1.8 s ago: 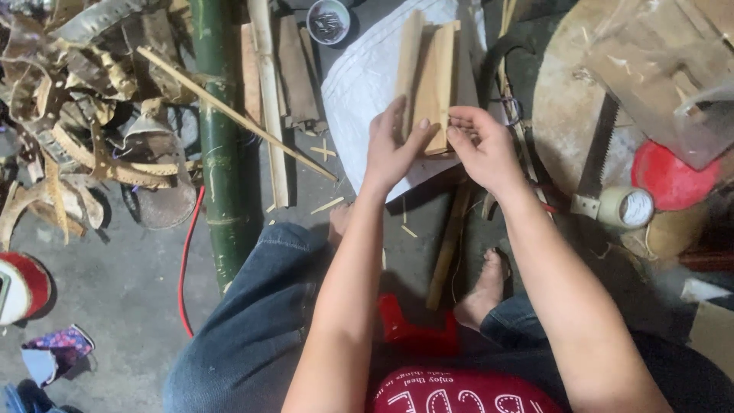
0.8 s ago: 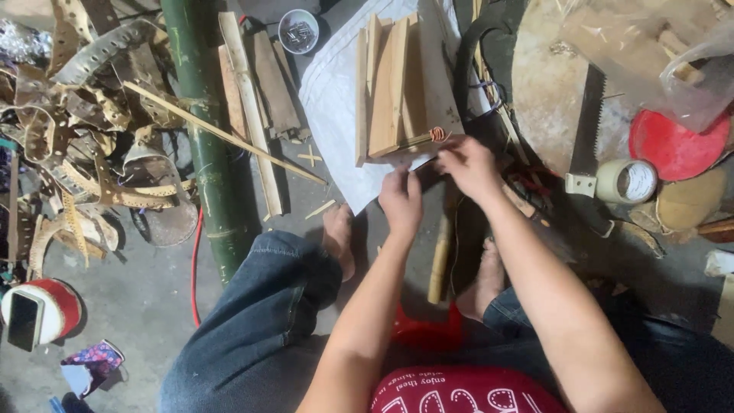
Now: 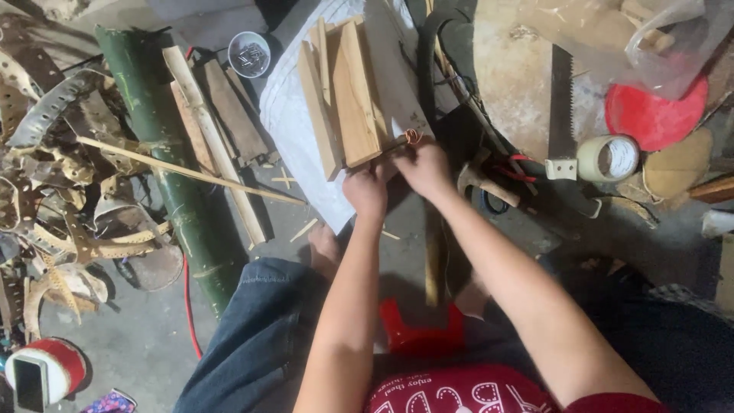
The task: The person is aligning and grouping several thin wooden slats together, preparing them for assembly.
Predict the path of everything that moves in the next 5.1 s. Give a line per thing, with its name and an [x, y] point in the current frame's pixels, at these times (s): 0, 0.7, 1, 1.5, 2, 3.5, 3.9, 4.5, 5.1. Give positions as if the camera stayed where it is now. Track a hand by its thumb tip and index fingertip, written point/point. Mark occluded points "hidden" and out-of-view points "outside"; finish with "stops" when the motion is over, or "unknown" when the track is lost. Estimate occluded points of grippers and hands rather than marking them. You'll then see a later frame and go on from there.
bundle of wooden slats on a hoop: [346, 98] [358, 97] stops
claw hammer with wooden handle: [483, 184] [485, 179] [489, 180] [415, 182] [414, 178] [413, 186] [408, 184] stops
left hand: [377, 162]/[376, 179] [388, 165]/[383, 175] [387, 161]/[381, 170] [389, 166]/[382, 176] [392, 172]/[382, 176] [384, 168]/[381, 175] stops
right hand: [395, 153]/[399, 146] [501, 194]/[503, 182] [508, 202]/[504, 175] [430, 196]/[443, 201] [427, 193]/[434, 171] [430, 198]/[425, 177] [420, 197]/[435, 191] [421, 198]/[427, 178] [420, 194]/[425, 169]

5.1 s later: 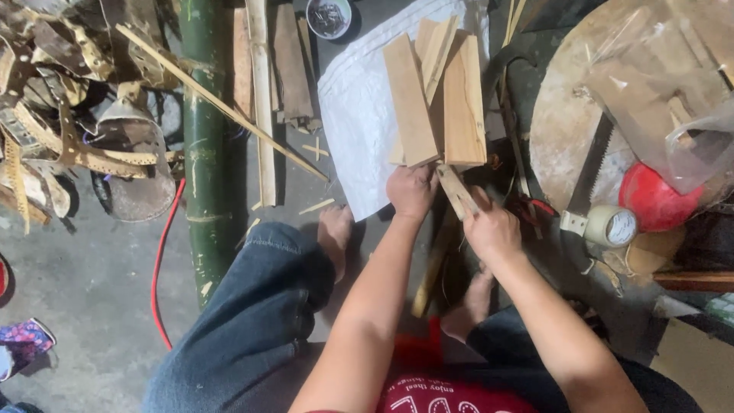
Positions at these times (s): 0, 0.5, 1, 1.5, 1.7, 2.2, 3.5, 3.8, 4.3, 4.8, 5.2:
bundle of wooden slats on a hoop: [436, 98] [436, 100] [434, 99] [437, 98] [437, 99] [438, 97] [418, 86] [407, 100] [417, 104] [423, 98] [417, 108]
claw hammer with wooden handle: [456, 193] [460, 190] [461, 190] [459, 192] [461, 191] [502, 210] hidden hidden hidden hidden hidden
left hand: [434, 171]/[428, 177] [432, 169]/[429, 176] [433, 170]/[428, 178] [435, 170]/[429, 176] [435, 169]/[433, 174] [435, 167]/[431, 175] [430, 139]/[429, 140] [415, 169]/[409, 174] [420, 166]/[402, 170] [397, 158]/[383, 152] [384, 175]/[376, 160]
right hand: [462, 208]/[474, 186] [466, 205]/[475, 187] [464, 208]/[475, 198] [461, 207]/[475, 188] [462, 207]/[477, 188] [501, 229]/[508, 214] [496, 191]/[499, 184] [449, 178]/[453, 108] [441, 154]/[420, 129] [468, 142]/[459, 115] [448, 156]/[449, 136]

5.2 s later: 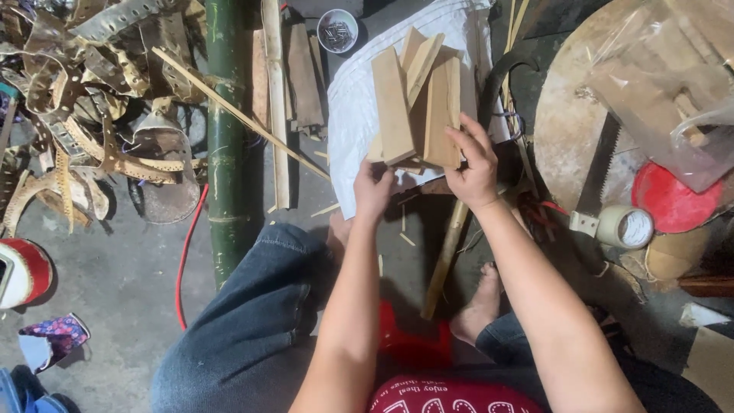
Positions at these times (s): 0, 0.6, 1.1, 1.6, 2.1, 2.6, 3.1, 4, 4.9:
left hand: [390, 171]/[382, 158] [401, 112]/[362, 103] [415, 135]/[389, 79] [387, 103]/[394, 91] [400, 92]/[390, 97] [383, 91]/[389, 106] [391, 73]/[385, 101] [396, 83]/[382, 96] [385, 105]/[385, 95]
right hand: [449, 150]/[448, 130] [454, 153]/[452, 121] [439, 137]/[448, 120] [440, 136]/[450, 118] [442, 139]/[450, 119] [441, 144]/[449, 120] [442, 141]/[448, 118] [462, 134]/[464, 118] [477, 124]/[476, 119]

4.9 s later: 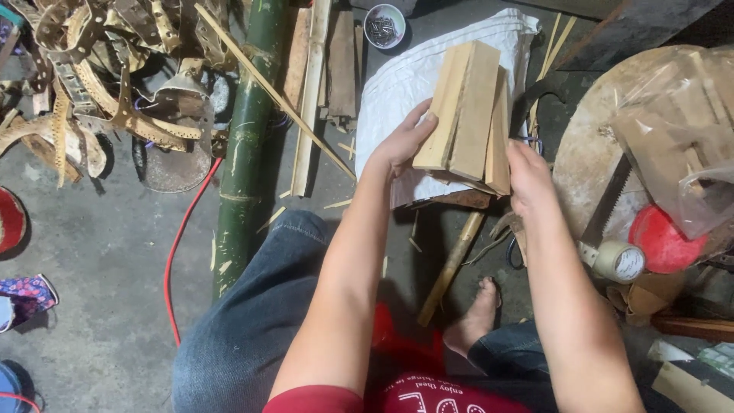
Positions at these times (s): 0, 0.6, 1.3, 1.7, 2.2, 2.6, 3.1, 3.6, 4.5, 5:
bundle of wooden slats on a hoop: [468, 117] [481, 116] [486, 117] [490, 117] [491, 118] [488, 116] [491, 114] [487, 113] [486, 120] [492, 117]
left hand: [435, 110]/[430, 100] [443, 119]/[439, 114] [466, 118]/[447, 109] [475, 125]/[456, 111] [472, 130]/[458, 111] [474, 111]/[450, 124] [476, 113]/[458, 118] [476, 114]/[451, 118] [479, 116]/[449, 126] [490, 118]/[456, 122]
right hand: [515, 145]/[511, 140] [502, 139]/[528, 133] [499, 145]/[511, 127] [513, 140]/[513, 131] [489, 133]/[505, 135] [479, 136]/[507, 124] [470, 139]/[496, 135] [481, 130]/[502, 129] [506, 123]/[521, 121] [466, 189]/[491, 129]

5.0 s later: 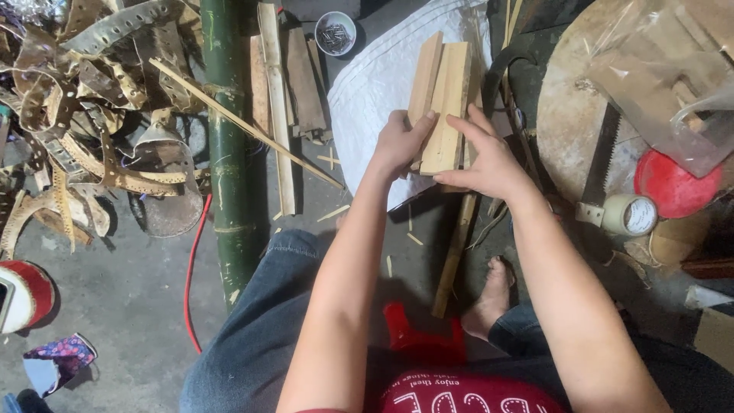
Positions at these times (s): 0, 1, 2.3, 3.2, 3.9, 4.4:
left hand: [440, 111]/[414, 119] [434, 110]/[414, 98] [443, 110]/[419, 103] [437, 107]/[412, 100] stops
right hand: [436, 184]/[448, 119] [461, 131]/[481, 110] [445, 125]/[486, 112] [444, 129]/[487, 108] [451, 125]/[486, 108] [428, 176]/[480, 112]

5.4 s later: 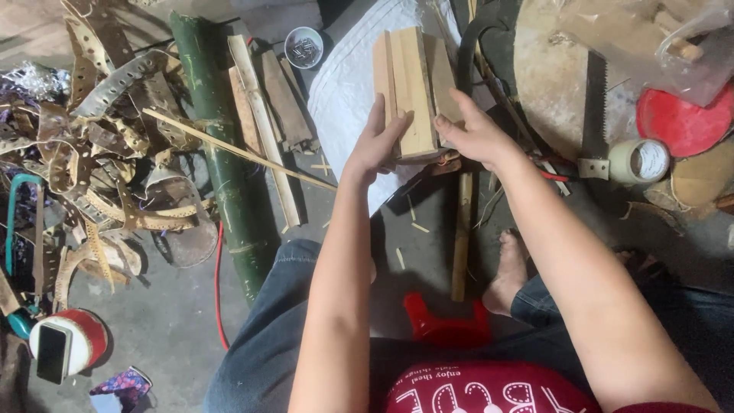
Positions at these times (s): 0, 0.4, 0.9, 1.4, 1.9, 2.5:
bundle of wooden slats on a hoop: [414, 96] [414, 94] [395, 75] [395, 78] [395, 76] [394, 86]
left hand: [408, 111]/[382, 101] [400, 112]/[375, 101] [379, 97]/[355, 89] [386, 96]/[362, 94] [388, 93]/[360, 93] [323, 106]/[257, 41]
right hand: [432, 112]/[455, 89] [430, 117]/[450, 100] [406, 97]/[436, 64] [410, 91]/[440, 74] [417, 109]/[445, 74] [427, 140]/[423, 75]

